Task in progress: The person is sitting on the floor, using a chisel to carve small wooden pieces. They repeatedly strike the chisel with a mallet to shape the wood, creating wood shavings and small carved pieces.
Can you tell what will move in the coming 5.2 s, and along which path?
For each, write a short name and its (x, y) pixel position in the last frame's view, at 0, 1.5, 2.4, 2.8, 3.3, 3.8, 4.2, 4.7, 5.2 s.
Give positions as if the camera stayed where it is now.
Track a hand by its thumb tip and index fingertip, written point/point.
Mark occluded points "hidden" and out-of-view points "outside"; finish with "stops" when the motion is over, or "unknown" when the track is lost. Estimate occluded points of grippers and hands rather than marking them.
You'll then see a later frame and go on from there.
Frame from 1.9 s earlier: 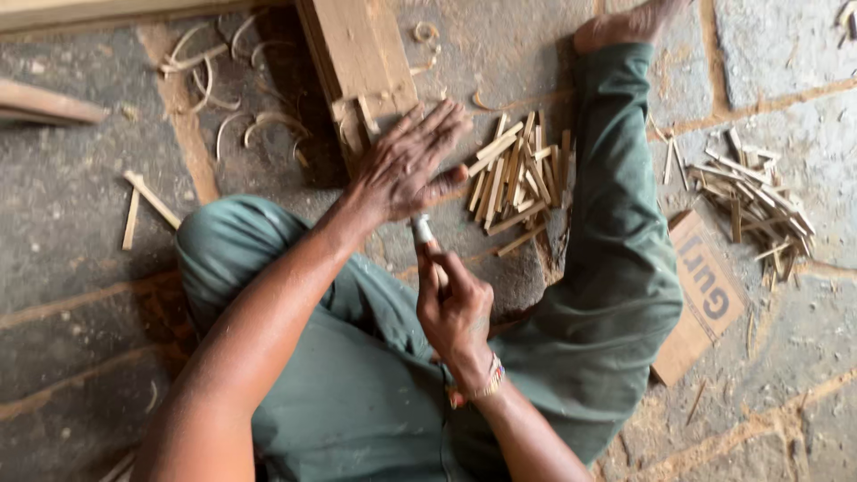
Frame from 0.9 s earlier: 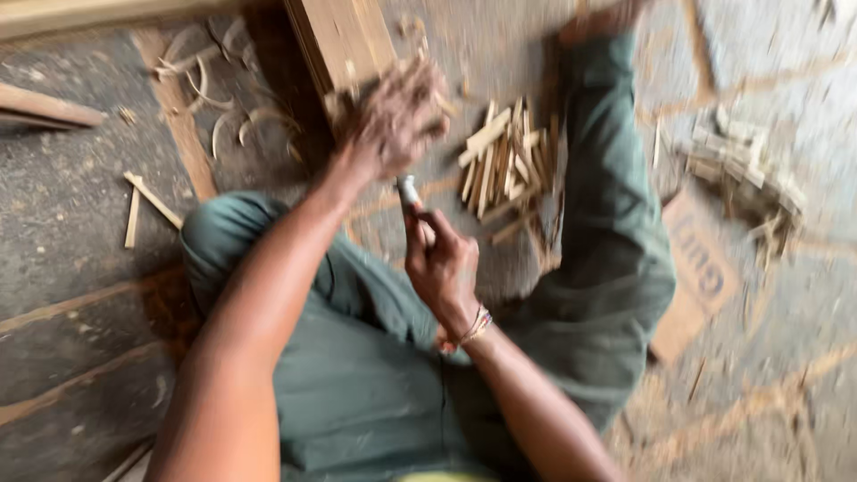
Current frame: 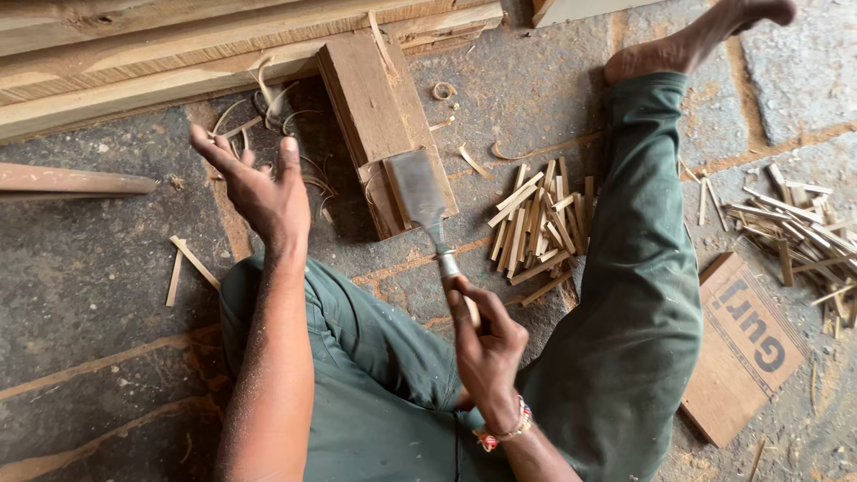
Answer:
wide chisel with wooden handle: (439, 241) (462, 256) (476, 258) (464, 317) (461, 318) (453, 314) (447, 290) (429, 243) (478, 233)
thin wooden stick: (398, 195) (429, 189) (407, 190) (399, 190) stops
left hand: (289, 127)/(264, 118) (434, 194)/(422, 189) (419, 179)/(415, 185) (506, 309)/(478, 288) (501, 306)/(475, 294) (500, 300)/(500, 247) (485, 270)/(492, 210) (473, 209)/(480, 150) (388, 184)/(377, 189)
right hand: (455, 297)/(457, 281) (471, 305)/(476, 292) (487, 308)/(494, 288) (489, 380)/(492, 350) (481, 385)/(484, 355) (475, 379)/(478, 360) (466, 354)/(467, 345) (443, 296)/(444, 296) (491, 290)/(495, 270)

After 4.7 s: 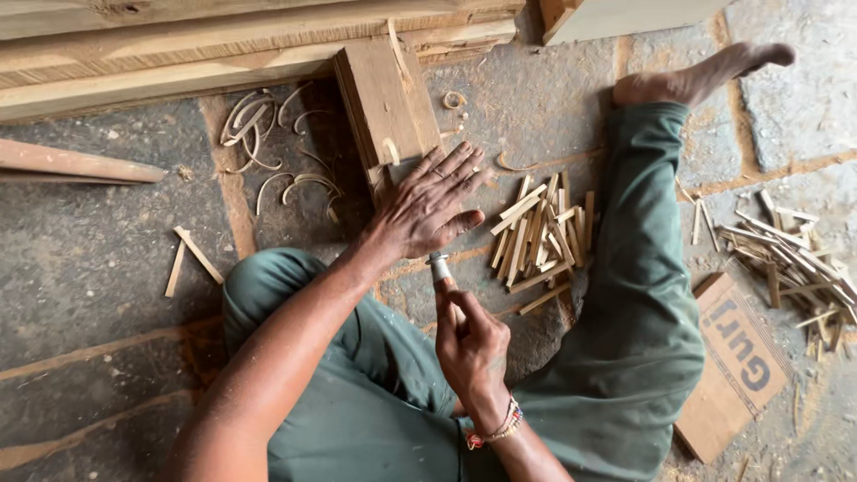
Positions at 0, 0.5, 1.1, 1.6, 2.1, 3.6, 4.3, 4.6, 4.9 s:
wide chisel with wooden handle: (433, 249) (481, 242) (456, 252) (456, 251) (449, 242) (459, 248) (466, 320) (462, 323) (458, 323)
thin wooden stick: (405, 195) (405, 195) (340, 199) (325, 200) (340, 193) (388, 186) (400, 196) stops
left hand: (477, 218)/(486, 161) (396, 189)/(384, 193) (360, 216)/(351, 217) (330, 202)/(320, 203) (346, 191)/(336, 190) (394, 191)/(390, 198) (513, 312)/(484, 303) (505, 309)/(473, 308) (505, 296)/(494, 268)
right hand: (443, 301)/(445, 301) (491, 298)/(495, 278) (464, 302)/(468, 286) (464, 304)/(470, 286) (471, 286)/(468, 273) (473, 297)/(478, 284) (491, 381)/(498, 351) (487, 386)/(492, 353) (485, 386)/(485, 361)

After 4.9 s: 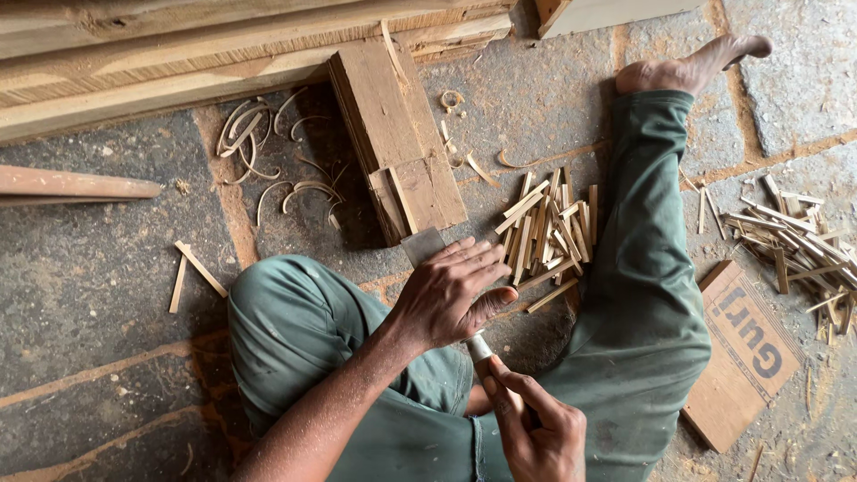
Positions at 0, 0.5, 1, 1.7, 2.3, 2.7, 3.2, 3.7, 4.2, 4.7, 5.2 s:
wide chisel with wooden handle: (466, 325) (452, 301) (434, 252) (455, 247) (453, 246) (453, 246) (455, 248) (458, 249) (478, 320) (474, 321) (458, 301)
thin wooden stick: (403, 201) (403, 201) (394, 196) (382, 190) (421, 227) (399, 202) stops
left hand: (513, 296)/(500, 267) (496, 281)/(494, 228) (478, 216)/(478, 159) (385, 192)/(375, 196) (416, 230)/(405, 222) (390, 194)/(390, 197) (392, 188)/(389, 190) (400, 185)/(390, 187) (522, 296)/(502, 294) (514, 290)/(490, 295) (505, 271)/(497, 229)
right hand: (496, 387)/(496, 362) (480, 363)/(479, 358) (454, 300)/(455, 299) (469, 297)/(472, 283) (465, 295)/(466, 283) (466, 296)/(468, 286) (468, 299)/(471, 285) (473, 298)/(477, 286) (508, 383)/(512, 355) (500, 383)/(506, 352) (481, 361)/(483, 355)

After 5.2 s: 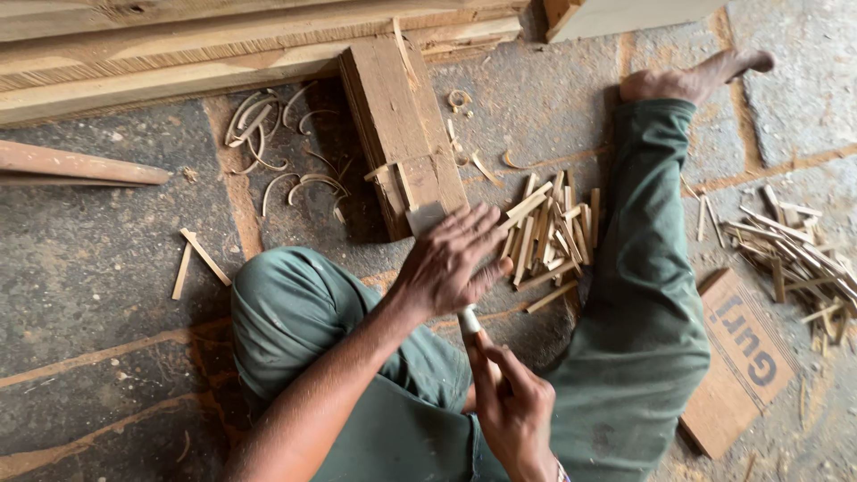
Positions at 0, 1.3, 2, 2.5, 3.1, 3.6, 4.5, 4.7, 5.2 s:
wide chisel with wooden handle: (459, 299) (474, 317) (464, 308) (442, 246) (488, 239) (443, 243) (443, 239) (445, 240) (441, 247)
thin wooden stick: (407, 191) (407, 191) (407, 191) (407, 191) (409, 187) (429, 238) (193, 250) (166, 251) (171, 262)
left hand: (506, 270)/(499, 229) (522, 303)/(492, 299) (514, 279)/(511, 242) (487, 210)/(488, 164) (407, 186)/(385, 184) (393, 224)/(384, 215) (180, 233)/(161, 255) (193, 236)/(177, 253) (195, 207)/(156, 202)
right hand: (480, 359)/(482, 353) (500, 378)/(505, 349) (487, 370)/(489, 358) (460, 298)/(461, 297) (497, 295)/(502, 279) (455, 291)/(459, 280) (453, 287)/(461, 274) (452, 287)/(462, 273) (443, 293)/(451, 280)

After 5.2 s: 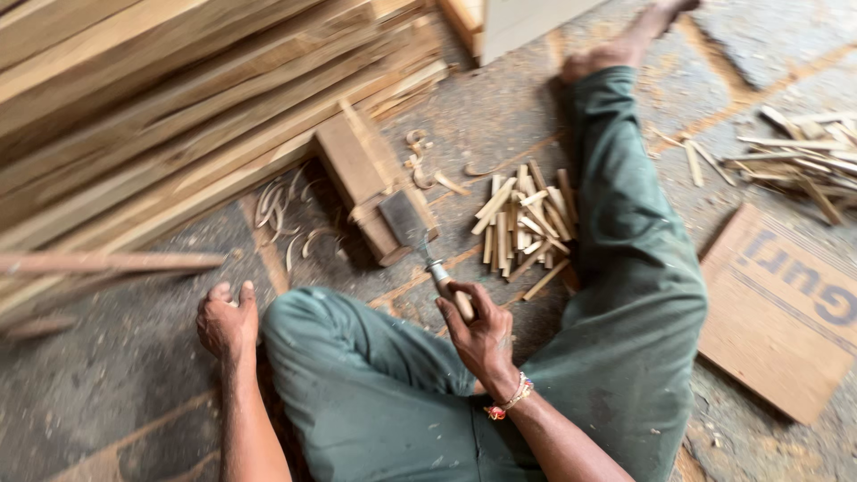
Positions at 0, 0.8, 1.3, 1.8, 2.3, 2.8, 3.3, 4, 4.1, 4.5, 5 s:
wide chisel with wooden handle: (430, 260) (476, 227) (431, 242) (433, 252) (432, 243) (435, 236) (448, 244) stops
thin wooden stick: hidden hidden (492, 199) (485, 191) (514, 223) (418, 237) (392, 224) (404, 225) (404, 229) (396, 226) (385, 237)
left hand: (254, 280)/(230, 283) (399, 163)/(321, 149) (438, 169)/(437, 169) (474, 207)/(473, 206) (493, 212)/(493, 203) (425, 250)/(422, 233) (397, 232)/(403, 231) (392, 231)/(394, 218) (392, 232)/(397, 221) (392, 233)/(393, 222) (379, 228)/(387, 223)
right hand: (440, 299)/(448, 287) (477, 275)/(493, 262) (434, 291)/(443, 279) (428, 295)/(448, 268) (432, 286)/(447, 273) (444, 282)/(458, 267) (461, 288)/(475, 269) stops

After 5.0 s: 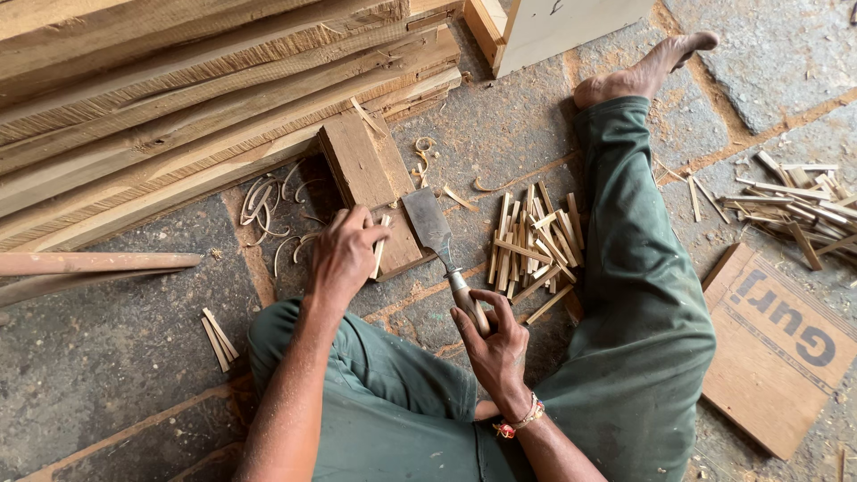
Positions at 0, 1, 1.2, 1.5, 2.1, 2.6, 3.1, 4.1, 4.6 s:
wide chisel with wooden handle: (449, 265) (450, 266) (452, 267) (455, 265) (469, 351) (466, 348) (460, 341) (456, 280) (454, 281)
thin wooden stick: (379, 248) (389, 224) (392, 227) (398, 234) (400, 236) (400, 236) (400, 236) (394, 221) (396, 234)
left hand: (374, 237)/(382, 232) (398, 234)/(389, 236) (401, 234)/(390, 234) (406, 228)/(394, 229) (508, 338)/(472, 337) (503, 332)/(487, 327) (498, 323)/(505, 262) (410, 228)/(399, 236) (399, 233)/(394, 241)
right hand: (456, 312)/(473, 293) (458, 313)/(473, 290) (459, 311)/(471, 284) (464, 310)/(474, 283) (494, 409)/(497, 376) (488, 411)/(490, 378) (479, 397)/(480, 380) (474, 331)/(479, 313) (471, 331)/(475, 312)

